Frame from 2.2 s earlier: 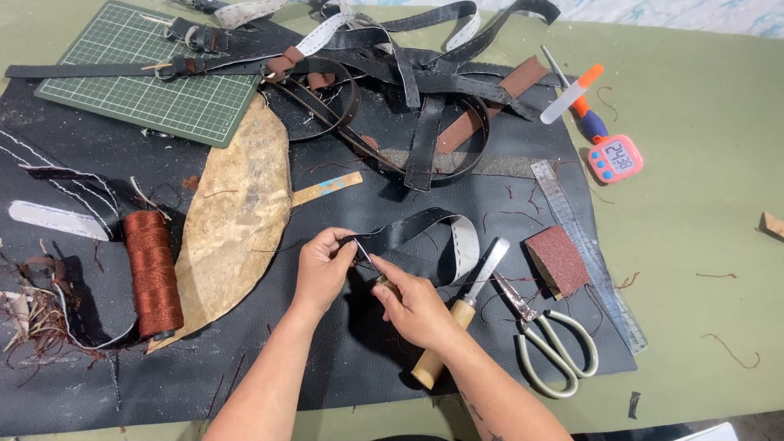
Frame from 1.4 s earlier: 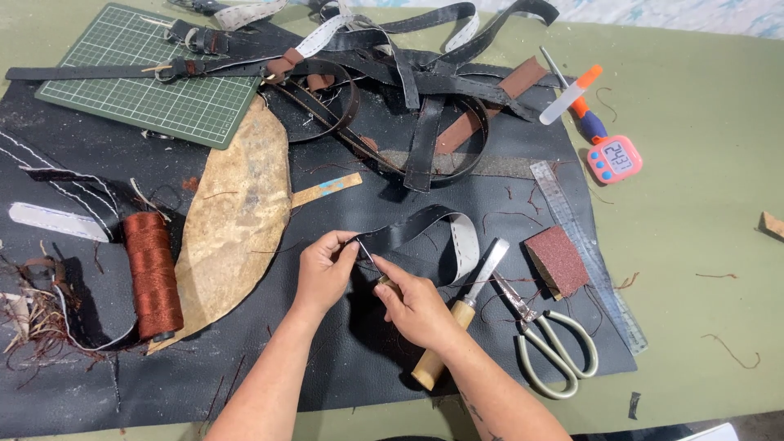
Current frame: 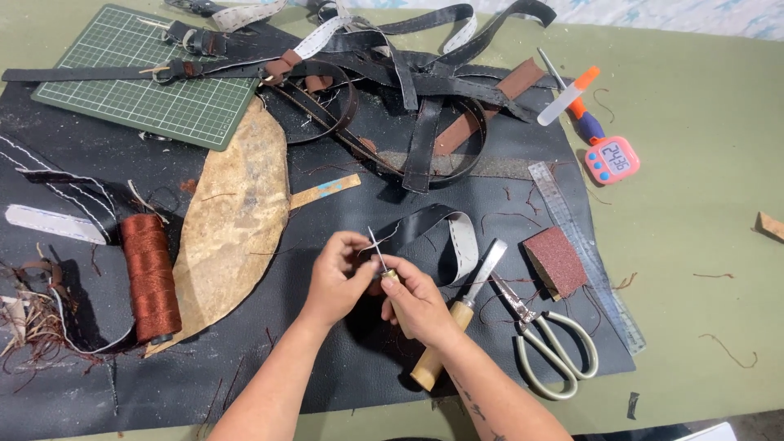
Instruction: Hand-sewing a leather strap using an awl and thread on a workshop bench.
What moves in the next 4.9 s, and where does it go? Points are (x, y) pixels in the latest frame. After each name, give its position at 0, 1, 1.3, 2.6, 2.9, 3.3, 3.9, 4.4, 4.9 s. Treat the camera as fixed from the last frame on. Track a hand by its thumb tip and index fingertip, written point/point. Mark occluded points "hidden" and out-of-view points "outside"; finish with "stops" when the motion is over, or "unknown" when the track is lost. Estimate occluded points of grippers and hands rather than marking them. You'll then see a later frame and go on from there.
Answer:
wooden-handled sewing awl: (390, 277) (434, 274) (418, 269) (372, 286) (384, 278) (381, 280) (378, 285) stops
long strand of reddish-brown thread: hidden (340, 263) hidden (233, 291) (244, 284) (244, 284) (243, 288) stops
right hand: (387, 280)/(374, 260) (439, 250)/(427, 235) (415, 258)/(404, 239) (364, 296)/(361, 270) (376, 285)/(373, 258) (374, 285)/(372, 257) (371, 289)/(362, 268) stops

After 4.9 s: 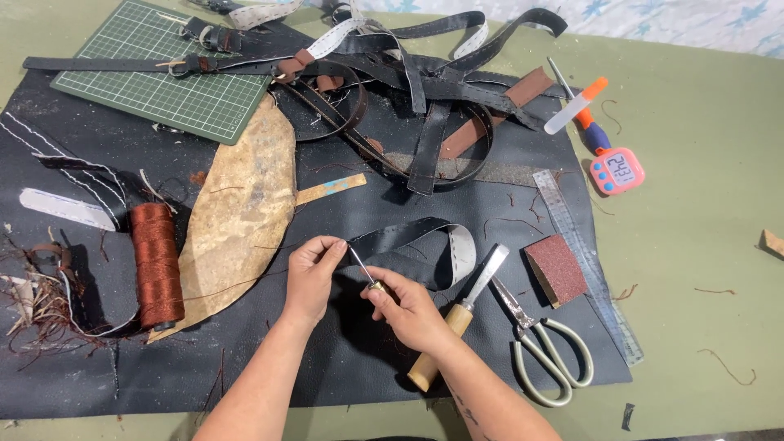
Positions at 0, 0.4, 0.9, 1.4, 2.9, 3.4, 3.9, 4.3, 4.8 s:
black leather strap with grey backing: (421, 228) (421, 229) (419, 229) (420, 228) (412, 232) (397, 239) (393, 244) (424, 242) (407, 252)
wooden-handled sewing awl: (376, 287) (375, 288) (375, 288) (374, 288) hidden hidden (773, 322) (724, 316) (438, 275)
long strand of reddish-brown thread: (243, 283) (242, 284) (242, 283) (243, 283) hidden hidden (647, 255) stops
left hand: (344, 240)/(347, 246) (341, 240)/(347, 248) (339, 239)/(344, 246) (342, 240)/(347, 248) (330, 239)/(337, 243) (312, 232)/(309, 239) (307, 238)/(305, 244) (355, 258)/(360, 259) (362, 257)/(361, 241)

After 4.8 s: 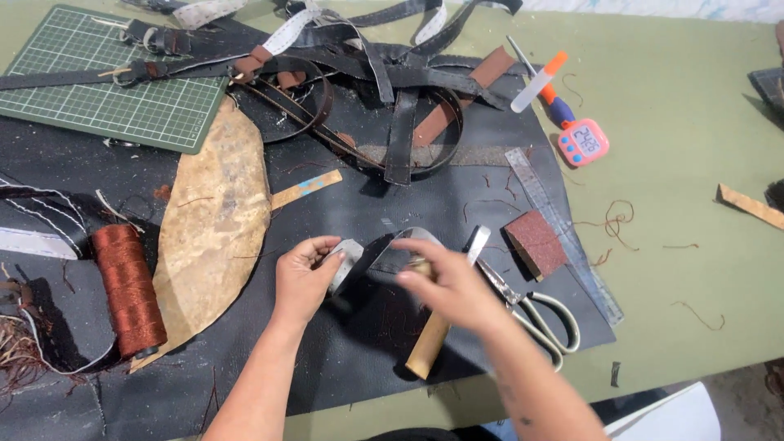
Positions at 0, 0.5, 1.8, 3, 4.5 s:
black leather strap with grey backing: (386, 245) (392, 238) (395, 239) (404, 234) (254, 297)
wooden-handled sewing awl: (419, 265) (362, 280) (363, 281) (364, 283) (372, 278)
left hand: (341, 256)/(338, 240) (330, 247)/(331, 238) (331, 252)/(335, 242) (342, 254)/(346, 251) (328, 243)/(347, 239)
right hand: (405, 275)/(399, 245) (360, 286)/(348, 262) (357, 286)/(348, 265) (358, 287)/(350, 269) (363, 282)/(352, 271)

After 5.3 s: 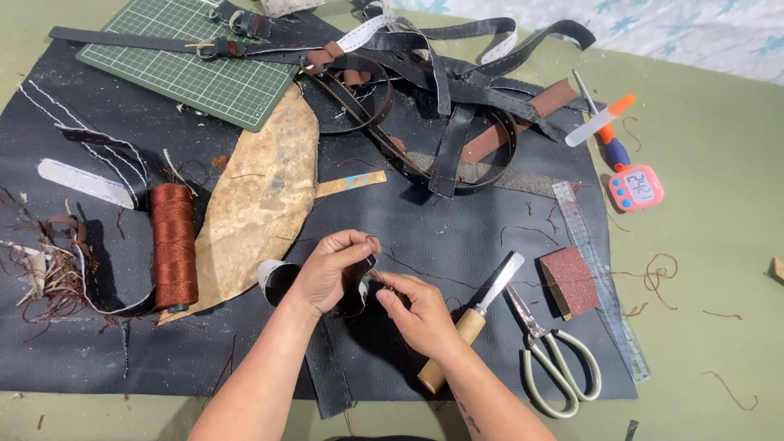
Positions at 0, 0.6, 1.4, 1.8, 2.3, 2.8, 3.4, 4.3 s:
left hand: (370, 244)/(370, 245) (398, 274)/(382, 218) (380, 252)/(386, 270) (369, 243)/(378, 259) (370, 241)/(373, 241) (363, 237)/(366, 240) (362, 238)/(366, 241) (369, 240)/(372, 243)
right hand: (381, 290)/(372, 274) (391, 283)/(379, 271) (394, 281)/(384, 268) (387, 282)/(382, 267) stops

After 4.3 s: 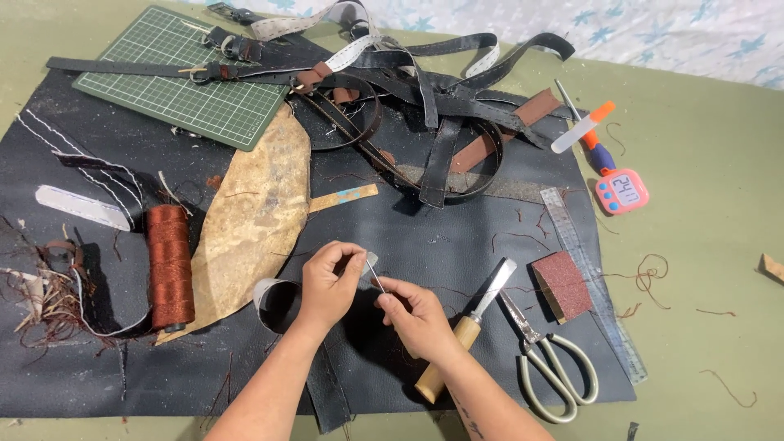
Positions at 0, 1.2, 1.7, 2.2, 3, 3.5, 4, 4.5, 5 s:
wooden-handled sewing awl: (385, 294) (391, 291) (390, 289) (401, 311) (400, 310) (401, 311) (395, 299) (445, 291) (666, 367)
long strand of reddish-brown thread: (648, 274) (648, 274) (648, 274) (648, 274) (648, 274) (648, 274) (648, 273) (652, 279) (524, 292)
left hand: (361, 250)/(365, 253) (367, 257)/(376, 261) (363, 258)/(373, 260) (357, 253)/(368, 263) (356, 261)/(365, 274) stops
right hand: (382, 294)/(374, 279) (383, 293)/(379, 280) (389, 293)/(379, 280) (396, 290)/(374, 289) (394, 291)/(375, 292) (395, 291)/(376, 292) (396, 289)/(380, 291) (452, 266)/(431, 258) (692, 344)/(678, 324)

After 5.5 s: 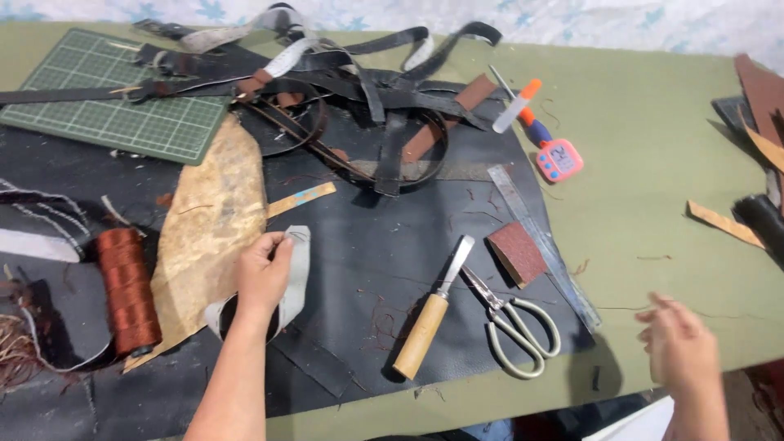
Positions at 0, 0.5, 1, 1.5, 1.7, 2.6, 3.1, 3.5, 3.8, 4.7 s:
black leather strap with grey backing: (220, 318) (217, 322) (218, 324) (212, 321) (217, 321) (220, 324) (230, 322) (231, 321) (224, 325) (400, 263)
wooden-handled sewing awl: (584, 293) (560, 275) (445, 296) (474, 318) (556, 256) (493, 271) (379, 276) (386, 269) (363, 289) (463, 272)
long strand of reddish-brown thread: (539, 298) (381, 272) (359, 273) (341, 276) (346, 274) (343, 405) (343, 410) (346, 408) (350, 415) (350, 415)
left hand: (287, 242)/(292, 241) (291, 250)/(288, 254) (302, 255)/(290, 260) (308, 263)/(297, 266) (304, 258)/(310, 253) (313, 252)/(315, 250) (347, 273)/(345, 272) (353, 280)/(353, 277) (292, 238)/(291, 239) (299, 237)/(299, 239)
right hand: (668, 313)/(658, 297) (571, 287)/(562, 262) (445, 297)/(427, 259) (474, 317)/(447, 271) (542, 265)/(537, 228) (484, 290)/(473, 247) (353, 275)/(351, 261) (361, 274)/(366, 249) (351, 301)/(345, 269) (445, 289)/(436, 250)

